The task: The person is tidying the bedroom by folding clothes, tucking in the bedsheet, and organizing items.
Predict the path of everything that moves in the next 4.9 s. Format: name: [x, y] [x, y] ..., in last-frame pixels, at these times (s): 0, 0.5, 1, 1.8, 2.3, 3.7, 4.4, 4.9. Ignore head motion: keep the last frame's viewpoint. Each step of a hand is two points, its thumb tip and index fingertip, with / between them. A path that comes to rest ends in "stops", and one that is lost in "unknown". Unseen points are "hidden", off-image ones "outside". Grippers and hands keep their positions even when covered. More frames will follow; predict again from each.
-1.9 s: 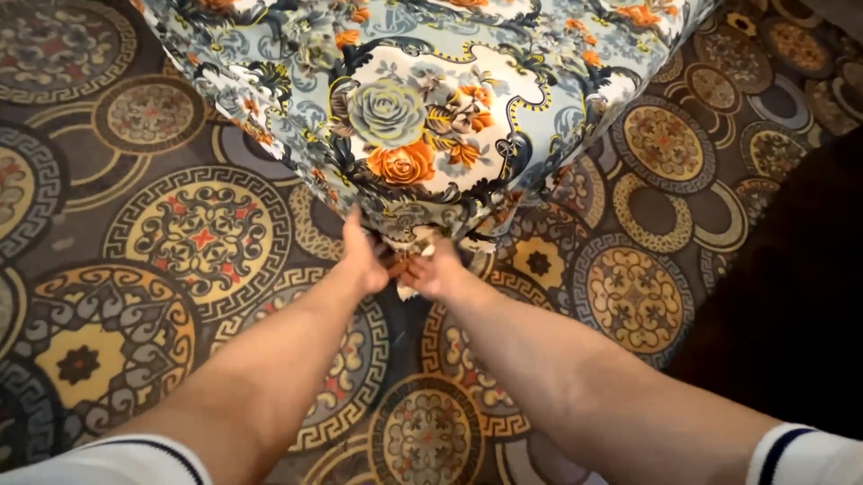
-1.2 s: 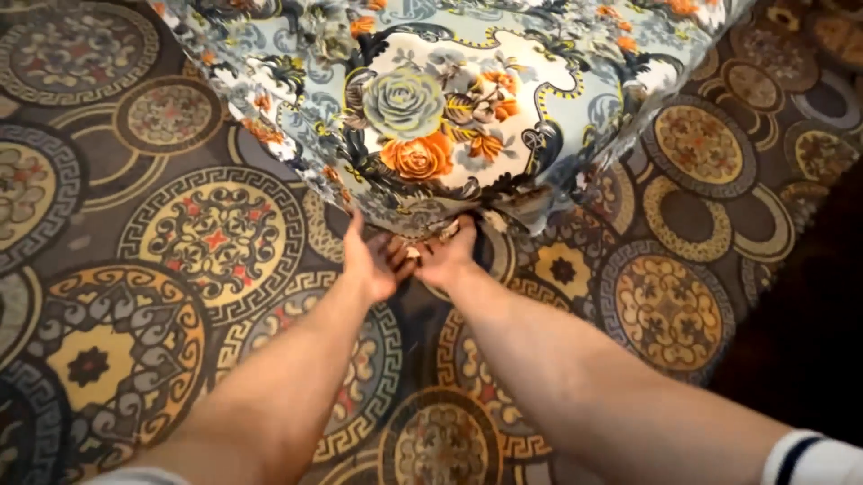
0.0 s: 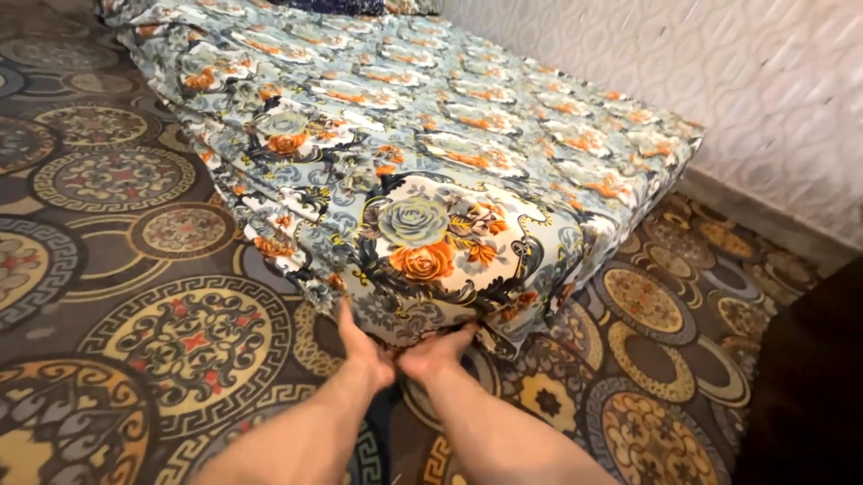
floral bedsheet: [425, 141] [432, 137] [430, 142] [435, 145] [433, 139] [431, 160] [441, 142] [441, 142]
left hand: [344, 297]/[389, 296] [358, 301]/[372, 321] [360, 343]/[366, 352] [372, 356]/[375, 362] [380, 326]/[350, 314] [343, 318]/[356, 329] [311, 231]/[331, 263] [101, 53]/[172, 112]
right hand: [475, 315]/[425, 297] [467, 341]/[451, 341] [446, 358]/[440, 373] [421, 376]/[415, 376] [408, 337]/[395, 342] [398, 335]/[397, 352] [320, 211]/[276, 243] outside/[18, 36]

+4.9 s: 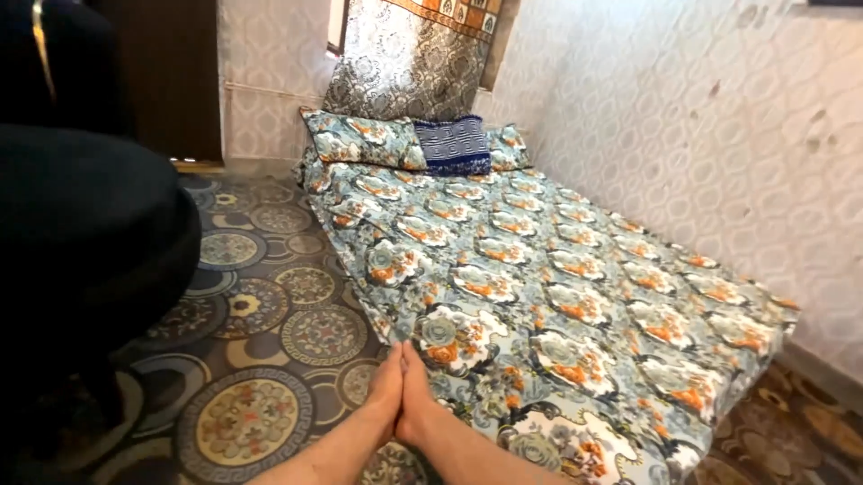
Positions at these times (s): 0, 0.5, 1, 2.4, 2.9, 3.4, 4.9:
floral bedsheet: [526, 290] [526, 290] [526, 290] [482, 246] [475, 254] [475, 259] [470, 283]
left hand: [393, 347]/[408, 363] [402, 267]/[411, 288] [397, 172]/[405, 194] [402, 279]/[401, 286] [391, 294]/[389, 303] [381, 273]/[396, 295] [379, 269]/[401, 278]
right hand: [406, 341]/[381, 364] [415, 262]/[387, 276] [408, 150]/[384, 160] [413, 291]/[399, 295] [407, 306]/[399, 309] [402, 325]/[400, 326] [415, 351]/[416, 352]

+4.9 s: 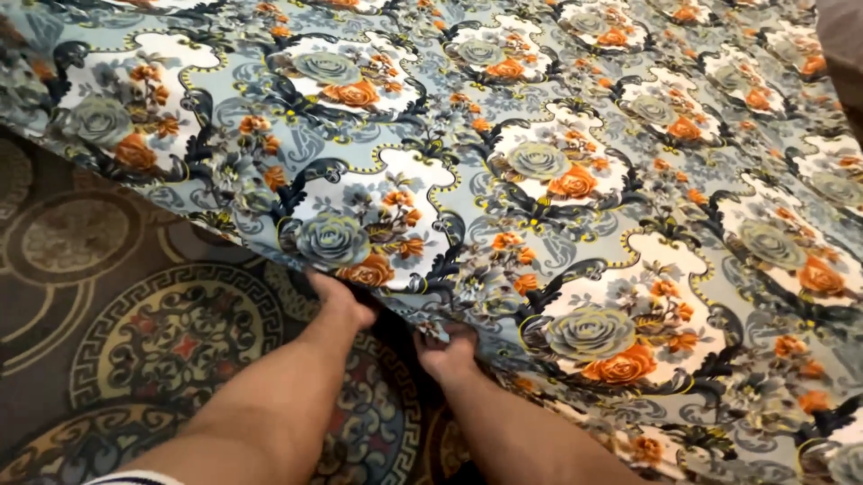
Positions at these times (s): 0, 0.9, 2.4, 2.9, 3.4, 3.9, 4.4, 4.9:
floral bedsheet: [499, 168] [494, 75] stops
left hand: [311, 250]/[365, 233] [422, 120]/[448, 195] outside outside outside outside outside outside
right hand: [451, 323]/[446, 316] [435, 124]/[388, 173] outside outside outside outside outside outside

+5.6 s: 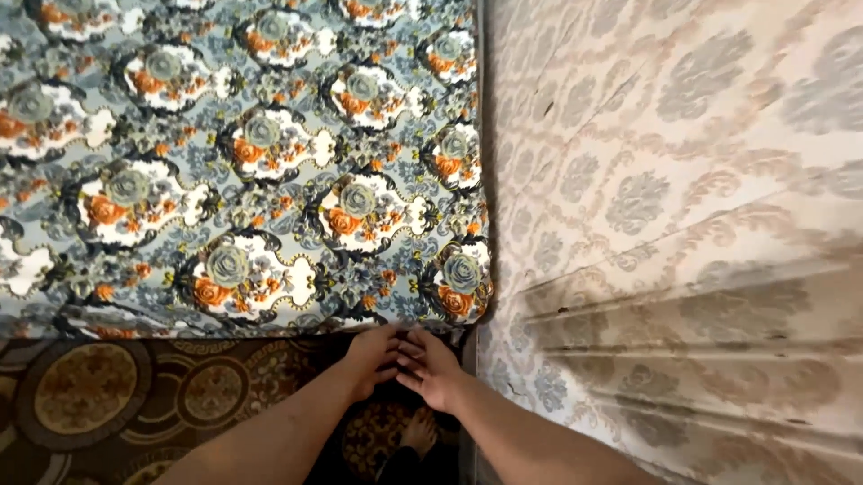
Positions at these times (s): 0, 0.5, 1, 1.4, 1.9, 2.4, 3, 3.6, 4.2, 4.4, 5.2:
floral bedsheet: [249, 168] [293, 211] [290, 204] [291, 189] [288, 197] [170, 91] stops
left hand: [393, 325]/[398, 337] [392, 296]/[398, 305] [390, 327]/[395, 334] [388, 330]/[390, 329] [397, 334]/[399, 338] [376, 262]/[414, 294] [234, 102]/[279, 129] outside outside outside outside
right hand: [418, 329]/[406, 336] [423, 302]/[414, 313] [423, 329]/[416, 337] [447, 330]/[448, 325] [453, 340]/[454, 341] [386, 263]/[364, 292] [257, 105]/[230, 137] outside outside outside outside

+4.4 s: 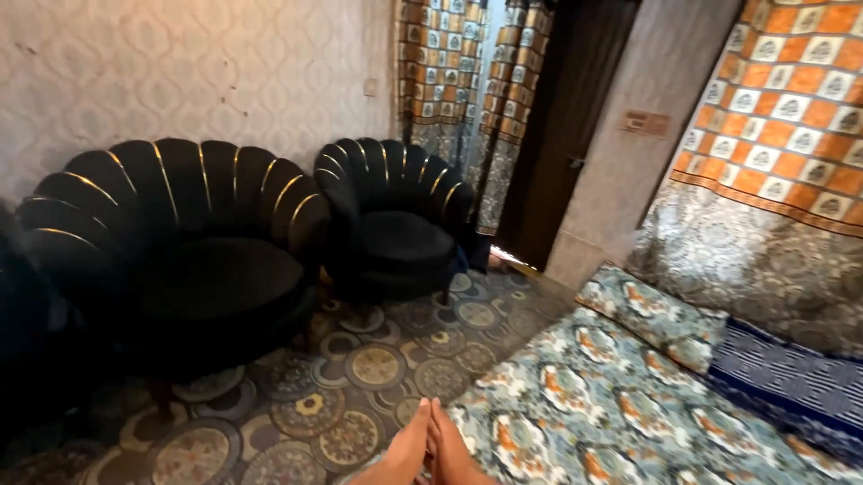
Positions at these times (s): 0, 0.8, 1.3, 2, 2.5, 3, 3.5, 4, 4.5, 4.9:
left hand: [422, 404]/[434, 440] [449, 334]/[455, 355] [435, 409]/[429, 445] outside outside outside outside outside outside outside
right hand: [436, 404]/[408, 417] [451, 328]/[432, 328] [418, 398]/[422, 399] [207, 461]/[237, 457] outside outside outside outside outside outside

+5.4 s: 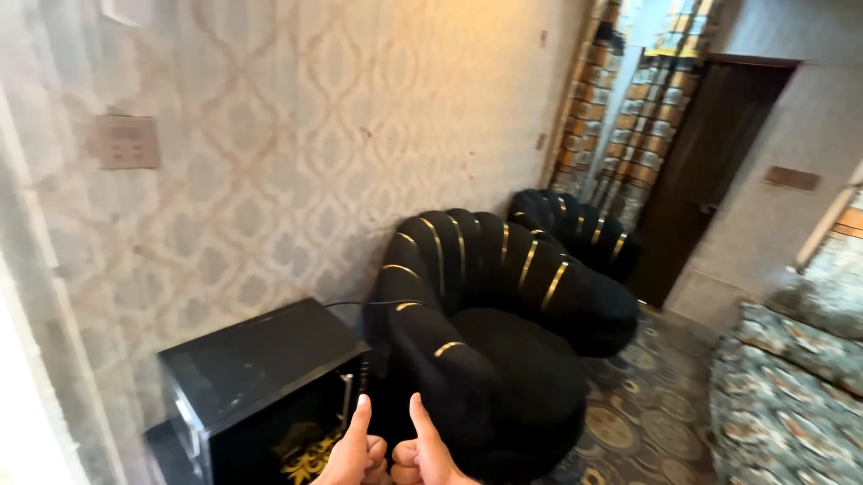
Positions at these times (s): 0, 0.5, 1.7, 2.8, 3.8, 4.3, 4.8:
left hand: [365, 400]/[358, 457] [383, 391]/[376, 448] outside unknown
right hand: [417, 399]/[430, 456] [432, 395]/[441, 454] outside unknown

